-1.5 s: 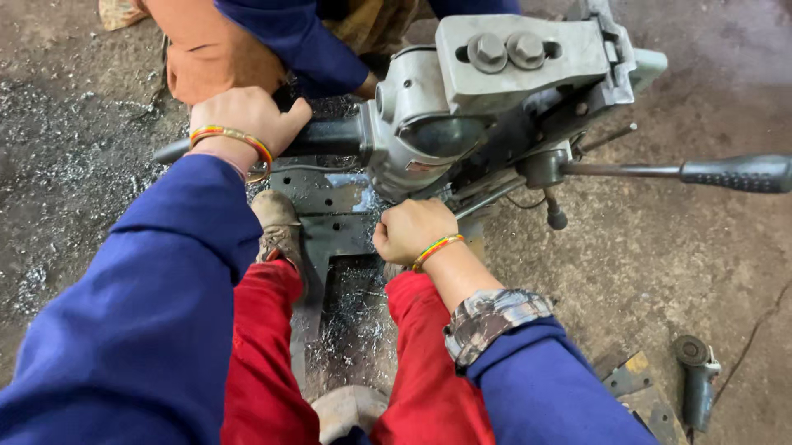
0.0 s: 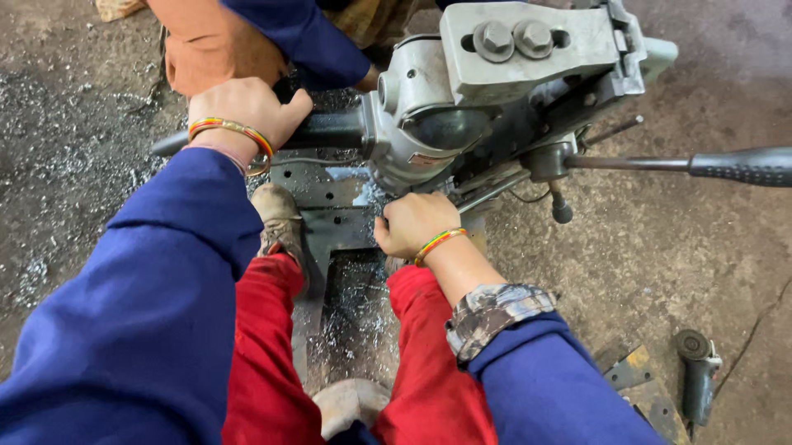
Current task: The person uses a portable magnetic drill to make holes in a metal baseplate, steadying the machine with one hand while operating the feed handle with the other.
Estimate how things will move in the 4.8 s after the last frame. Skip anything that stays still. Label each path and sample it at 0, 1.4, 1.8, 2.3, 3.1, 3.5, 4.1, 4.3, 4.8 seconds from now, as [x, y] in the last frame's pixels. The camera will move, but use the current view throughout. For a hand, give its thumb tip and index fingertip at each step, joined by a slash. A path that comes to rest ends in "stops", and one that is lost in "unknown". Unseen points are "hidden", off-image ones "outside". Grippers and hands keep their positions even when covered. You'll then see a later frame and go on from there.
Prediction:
grey magnetic drill: [480, 109] [485, 101] [480, 109] [484, 104] [494, 105] [488, 106] [497, 121] [501, 114] [486, 114]
left hand: [309, 88]/[262, 107] [309, 89]/[263, 106] [330, 110]/[264, 120] [323, 155]/[279, 123] [312, 162]/[277, 141] [313, 155]/[282, 129] [326, 169]/[295, 136] [321, 165]/[285, 136] [322, 161]/[287, 131]
right hand: [382, 220]/[402, 229] [383, 221]/[402, 230] [383, 220]/[401, 229] [385, 224]/[400, 232] [390, 227]/[404, 235] [390, 223]/[404, 231] [389, 239]/[416, 238] [388, 241]/[414, 240] [385, 229]/[409, 232]

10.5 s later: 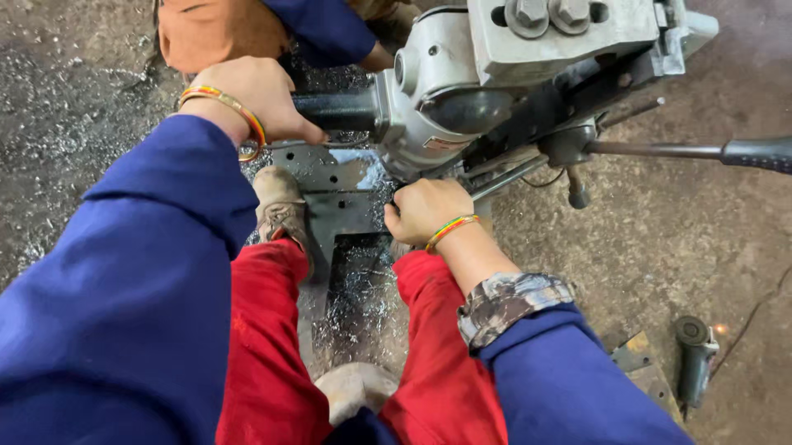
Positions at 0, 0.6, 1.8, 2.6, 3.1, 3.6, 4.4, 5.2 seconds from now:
grey magnetic drill: [501, 90] [518, 90] [507, 83] [505, 91] [506, 82] stops
left hand: [321, 135]/[285, 105] [329, 139]/[288, 108] [336, 143]/[297, 115] [334, 140]/[292, 113] [332, 139]/[294, 116] [334, 140]/[296, 113] [340, 139]/[304, 112] [337, 140]/[296, 111]
right hand: [392, 205]/[413, 214] [399, 206]/[419, 214] [409, 218]/[429, 227] [405, 219]/[426, 228] [404, 218]/[420, 222] [405, 214]/[422, 219] stops

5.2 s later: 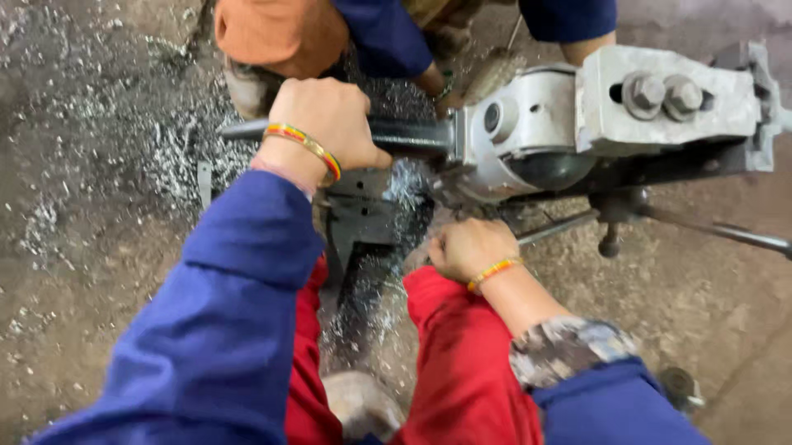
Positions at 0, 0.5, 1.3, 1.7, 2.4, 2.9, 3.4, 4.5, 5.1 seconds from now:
grey magnetic drill: [572, 146] [586, 144] [577, 148] [589, 141] [579, 150] [582, 145] [582, 139] [576, 155] [583, 153]
three-spoke drill feed handle: [616, 205] [633, 206] [626, 207] [636, 204] [628, 210] [628, 206] [626, 201] [622, 213] [630, 214]

